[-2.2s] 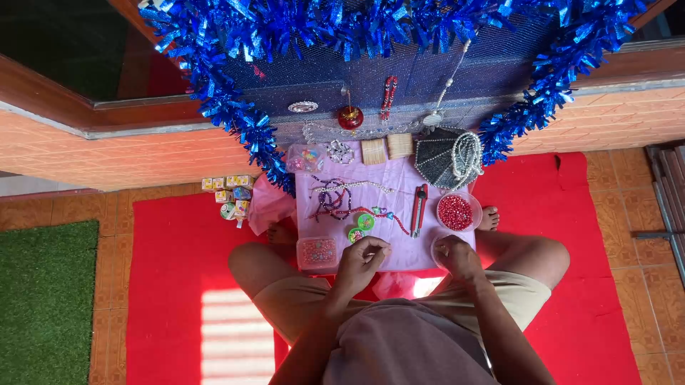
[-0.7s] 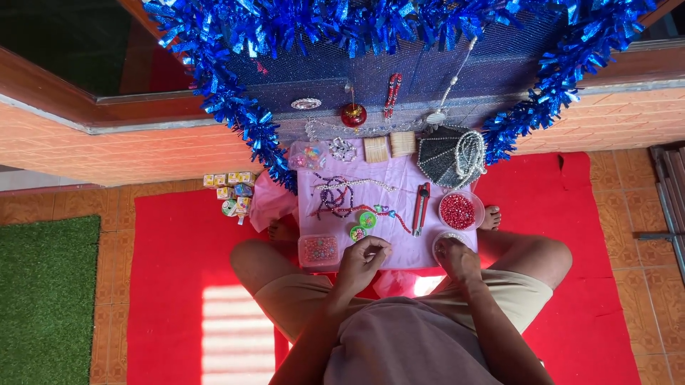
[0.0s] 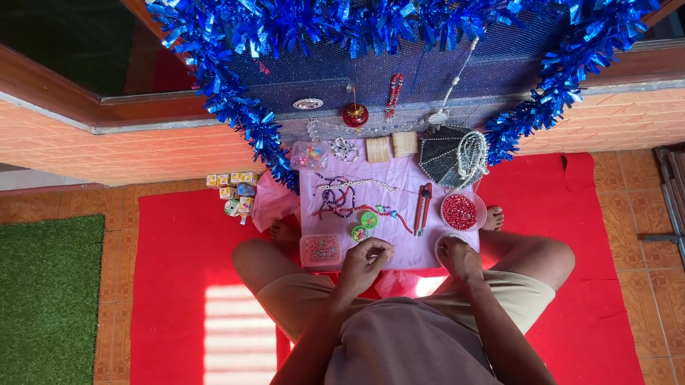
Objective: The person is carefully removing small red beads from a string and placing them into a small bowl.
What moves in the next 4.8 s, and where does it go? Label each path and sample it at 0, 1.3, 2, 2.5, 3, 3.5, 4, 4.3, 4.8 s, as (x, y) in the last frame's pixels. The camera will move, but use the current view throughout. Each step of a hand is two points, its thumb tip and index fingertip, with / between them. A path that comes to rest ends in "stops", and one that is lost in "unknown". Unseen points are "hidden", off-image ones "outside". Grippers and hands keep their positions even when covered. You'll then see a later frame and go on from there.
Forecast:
small white bead: hidden hidden hidden (441, 224) (416, 235) (409, 236) (415, 242) (416, 244) (411, 249)
left hand: (387, 253)/(390, 249) (384, 251)/(387, 248) (383, 252)/(386, 248) (392, 251)/(393, 248) (392, 253)/(393, 248) (396, 257)/(398, 250) (397, 262)/(397, 261) (399, 268)/(399, 268) (398, 270)/(397, 272)
right hand: (442, 251)/(440, 249) (442, 251)/(442, 250) (447, 248)/(445, 242) (441, 231)/(441, 228) (420, 241)/(414, 233) (415, 244)/(412, 239) (426, 245)/(427, 236) (427, 251)/(430, 241) (423, 259)/(425, 249)

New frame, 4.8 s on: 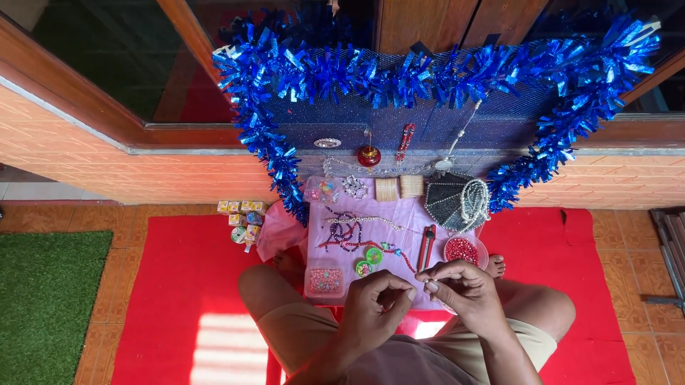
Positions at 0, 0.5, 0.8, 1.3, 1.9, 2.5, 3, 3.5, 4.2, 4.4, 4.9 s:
right hand: (432, 289)/(435, 280) (426, 293)/(425, 285) (433, 298)/(436, 290) (432, 297)/(432, 290) (428, 302)/(431, 295) (431, 294)/(436, 287) (433, 292)/(433, 286) stops

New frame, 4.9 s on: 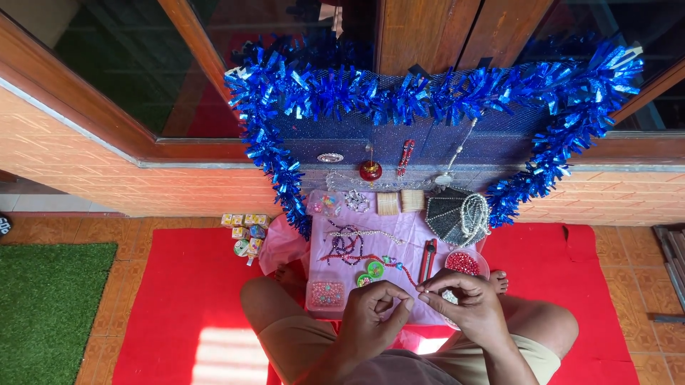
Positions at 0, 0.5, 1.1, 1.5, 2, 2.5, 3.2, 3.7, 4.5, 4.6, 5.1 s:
string of white and pink beads: hidden hidden hidden hidden hidden hidden hidden hidden (388, 308) (391, 306) (378, 284)
left hand: (408, 307)/(407, 305) (409, 306)/(407, 306) (410, 305)/(409, 305) (409, 304)/(409, 303) (410, 305)/(409, 305) (411, 309)/(411, 299) (417, 317)/(418, 311) (413, 318)/(413, 316) (405, 313)/(408, 310) (406, 311)/(409, 307) (370, 269)/(387, 266)
right hand: (425, 301)/(428, 293) (425, 302)/(427, 295) (424, 305)/(424, 298) (425, 303)/(420, 296) (424, 307)/(420, 300) (421, 307)/(417, 303) (425, 311)/(424, 308) (443, 305)/(442, 305) (494, 289)/(495, 286) (504, 277)/(507, 273) (519, 257)/(524, 250)

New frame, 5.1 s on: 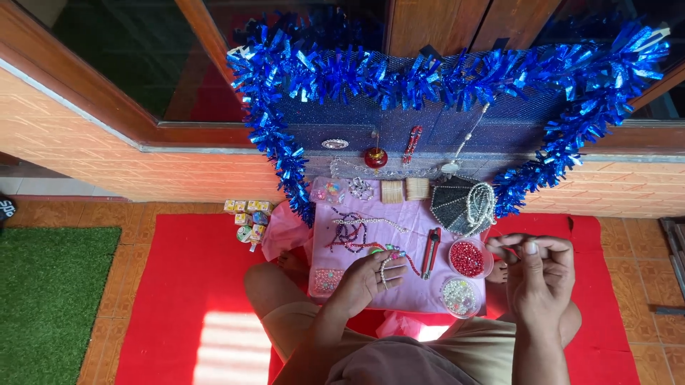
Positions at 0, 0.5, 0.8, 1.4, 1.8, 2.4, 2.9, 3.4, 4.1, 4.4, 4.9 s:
string of white and pink beads: (383, 272) (383, 271) (385, 273) (377, 287) (381, 288) (389, 273) hidden hidden hidden hidden hidden
left hand: (375, 257)/(391, 254) (371, 256)/(394, 251) (389, 275)/(391, 268) (379, 282)/(381, 278) (368, 283)/(368, 279) (412, 272)/(410, 255) (408, 271)/(410, 273) (398, 273)/(398, 274) stops
right hand: (529, 249)/(534, 242) (537, 251)/(539, 247) (526, 246)/(529, 240) (462, 244)/(458, 244) (455, 255)/(452, 255) (417, 268)/(416, 264) (441, 267)/(439, 259) (441, 288)/(447, 281) stops

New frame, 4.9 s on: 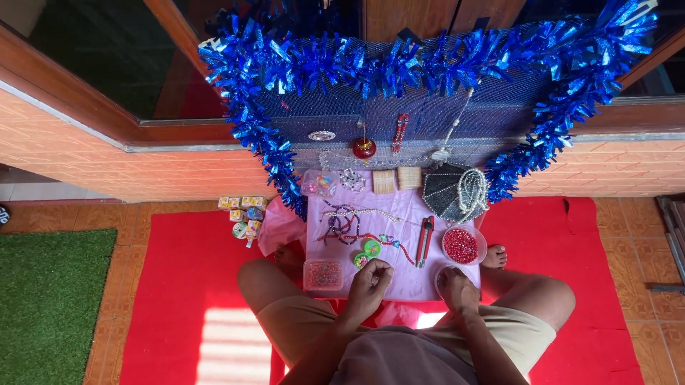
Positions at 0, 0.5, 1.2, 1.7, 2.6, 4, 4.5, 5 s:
small white bead: hidden hidden (429, 248) (421, 264) (419, 267) (413, 273) (415, 277) (412, 280)
left hand: (392, 273)/(391, 274) (393, 273)/(391, 275) (399, 272)/(398, 272) (403, 287)/(400, 285) (404, 289)/(402, 286) (404, 285)/(401, 282) (405, 288)/(406, 284) (408, 297)/(412, 274)
right hand: (442, 282)/(443, 274) (443, 283)/(445, 277) (438, 253)/(433, 243) (434, 264)/(432, 254) (433, 270)/(432, 261) (430, 272)/(424, 264) (425, 284)/(425, 270) (421, 290)/(415, 288)

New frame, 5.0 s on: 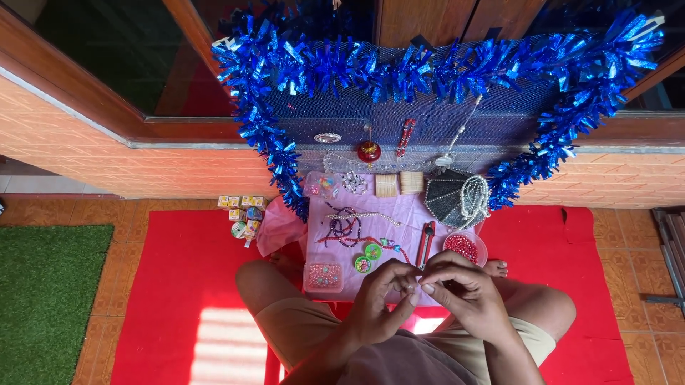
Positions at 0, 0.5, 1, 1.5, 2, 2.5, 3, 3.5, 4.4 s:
string of white and pink beads: hidden (410, 288) (386, 290) (388, 283) (378, 282) (388, 273) (397, 265) stops
left hand: (414, 297)/(418, 274) (416, 294)/(421, 289) (391, 273)/(407, 272) (389, 273)/(404, 262) (388, 286)/(395, 276) (394, 274)/(399, 263) (388, 268)/(390, 266) stops
right hand: (426, 290)/(420, 288) (465, 265)/(462, 260) (491, 219)/(490, 217) (488, 220)/(487, 217) (441, 253)/(437, 249) (397, 271)/(396, 269) (455, 283)/(452, 279) (447, 288)/(446, 283) (445, 283)/(446, 281)

